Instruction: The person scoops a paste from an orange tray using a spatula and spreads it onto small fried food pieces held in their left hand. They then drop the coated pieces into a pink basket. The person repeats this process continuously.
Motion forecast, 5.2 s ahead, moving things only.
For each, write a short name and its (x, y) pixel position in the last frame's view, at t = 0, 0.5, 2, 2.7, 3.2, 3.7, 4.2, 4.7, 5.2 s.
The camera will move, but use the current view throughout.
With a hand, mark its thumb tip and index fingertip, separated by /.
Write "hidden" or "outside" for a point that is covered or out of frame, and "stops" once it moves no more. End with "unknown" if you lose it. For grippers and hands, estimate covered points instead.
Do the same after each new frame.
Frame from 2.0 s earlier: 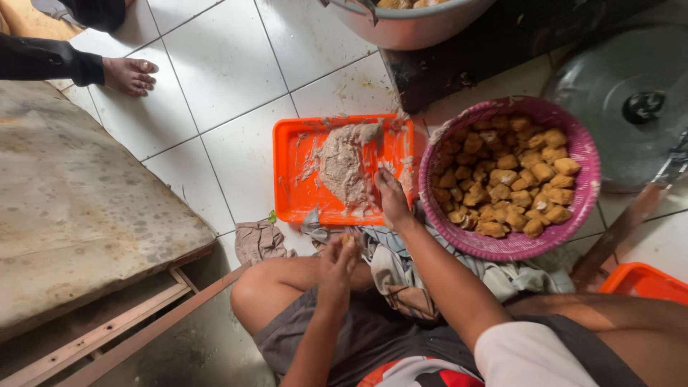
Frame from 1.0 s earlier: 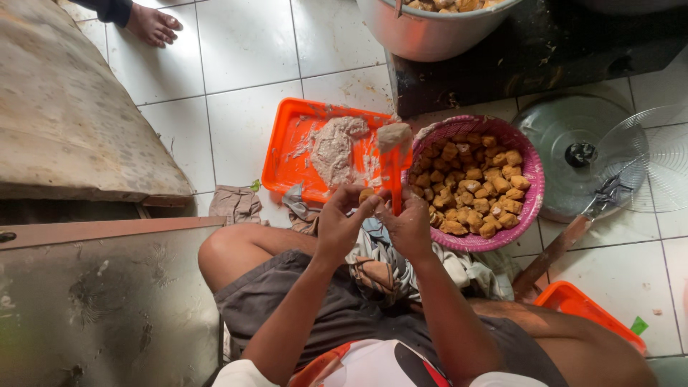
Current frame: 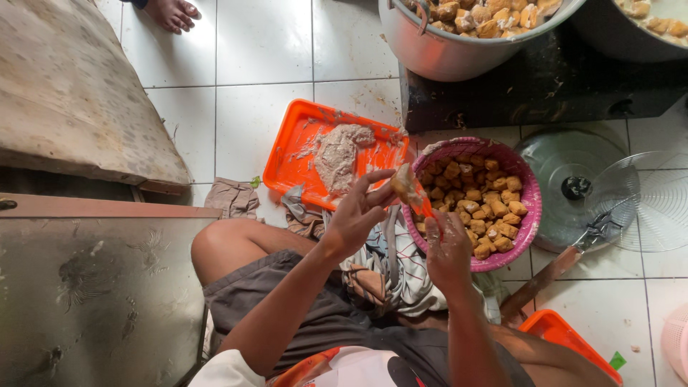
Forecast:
orange plastic spatula: (416, 197) (449, 207) (533, 251) (520, 209) (508, 195) (413, 199) (364, 207) (366, 196) (386, 193)
fried tofu piece: hidden hidden hidden (456, 215) (447, 232) (352, 203) (322, 198) (333, 195) (357, 188)
left hand: (396, 207)/(392, 172) (389, 182)/(389, 164) (518, 160)/(515, 156) (450, 218)/(456, 202) (434, 226)/(441, 217) (345, 207)/(349, 205) (316, 207)/(314, 203) (324, 204)/(325, 202) (354, 195)/(356, 187)
right hand: (429, 217)/(425, 212) (459, 227)/(467, 214) (538, 270)/(508, 269) (485, 234)/(478, 235) (469, 233)/(466, 229) (410, 221)/(409, 212) (363, 218)/(358, 218) (369, 200)/(366, 205) (403, 218)/(398, 230)

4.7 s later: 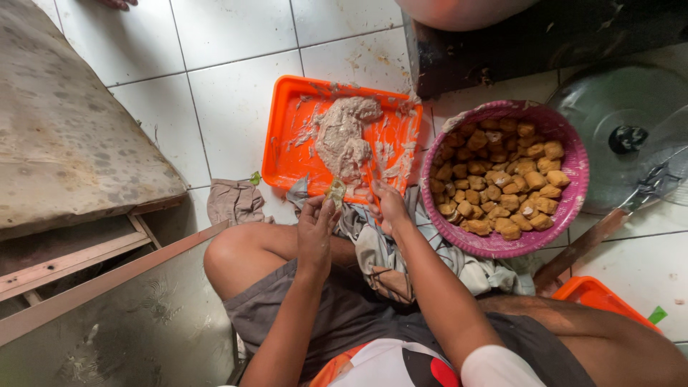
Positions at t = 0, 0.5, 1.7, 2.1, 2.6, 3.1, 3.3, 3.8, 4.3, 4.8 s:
orange plastic spatula: (371, 177) (399, 198) (434, 251) (484, 234) (599, 240) (575, 237) (576, 248) (586, 262) (588, 257) (565, 230)
fried tofu piece: (335, 192) (364, 198) (384, 264) (429, 205) outside hidden hidden hidden hidden hidden
left hand: (327, 205)/(327, 201) (362, 208)/(362, 196) (390, 261)/(384, 250) (438, 219)/(432, 191) outside (452, 219)/(452, 200) (453, 207)/(456, 192) (447, 204)/(449, 197) (477, 203)/(468, 196) (494, 253)/(484, 264)
right hand: (375, 182)/(372, 188) (423, 229)/(416, 238) (458, 284)/(461, 268) (505, 254)/(474, 265) (599, 264)/(565, 266) (581, 262)/(547, 268) (585, 274)/(548, 278) (593, 288)/(553, 291) (586, 285)/(551, 286) (509, 265)/(511, 257)

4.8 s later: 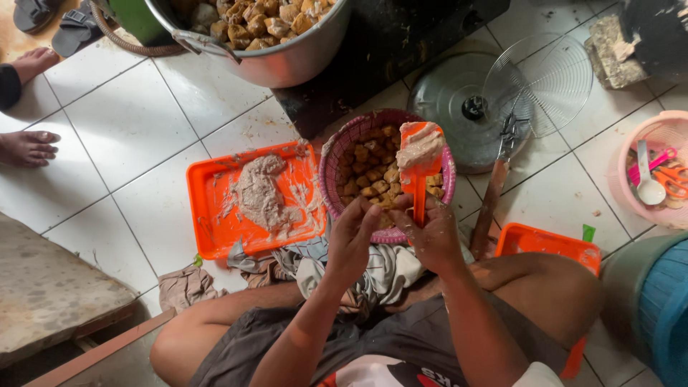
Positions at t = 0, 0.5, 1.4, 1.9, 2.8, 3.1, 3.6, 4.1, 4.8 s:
orange plastic spatula: (419, 167) (410, 174) (402, 176) (417, 178) (437, 189) (453, 187) (439, 175) (430, 196) (308, 194)
fried tofu piece: (385, 213) (371, 185) (382, 176) (352, 180) (379, 159) (417, 20) hidden hidden hidden
fried tofu piece: hidden hidden hidden hidden hidden hidden hidden (377, 173) (263, 238)
left hand: (374, 207)/(376, 221) (362, 180)/(367, 183) (368, 190)/(370, 160) (364, 189)/(350, 163) (386, 160)/(377, 151) (418, 23)/(393, 22) (384, 213)/(377, 181) (387, 190)/(383, 179) (259, 244)/(268, 236)
right hand: (394, 213)/(397, 207) (418, 199)/(397, 217) (411, 201)/(404, 202) (432, 199)/(439, 193) (447, 205)/(426, 218) (462, 202)/(440, 212) (447, 191)/(427, 203) (445, 208)/(420, 224) (308, 191)/(302, 195)

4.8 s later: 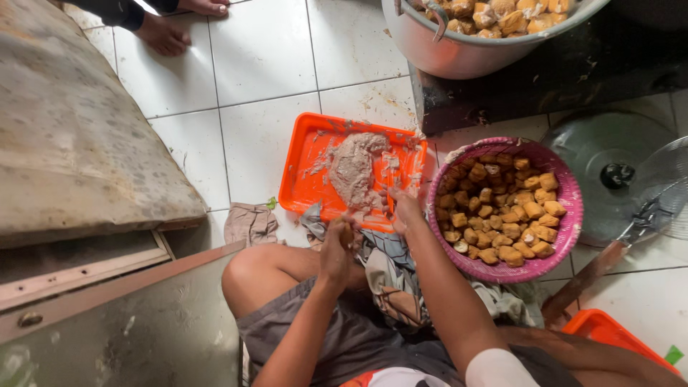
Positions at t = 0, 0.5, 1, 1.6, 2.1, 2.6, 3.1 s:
orange plastic spatula: (389, 191) (377, 171) (391, 162) (436, 187) (444, 215) (465, 248) (465, 256)
fried tofu piece: (346, 223) (341, 248) (350, 210) (402, 226) (434, 221) (422, 238) (443, 264)
left hand: (341, 226)/(351, 222) (344, 241)/(344, 232) (352, 206)/(348, 203) (400, 223)/(412, 221) (429, 246)/(426, 215) (438, 261)/(433, 230) (435, 264)/(441, 248)
right hand: (391, 188)/(382, 189) (378, 172)/(372, 172) (391, 181)/(388, 187) (421, 226)/(424, 217) (463, 252)/(449, 246) (481, 269)/(491, 255) (484, 286)/(484, 275)

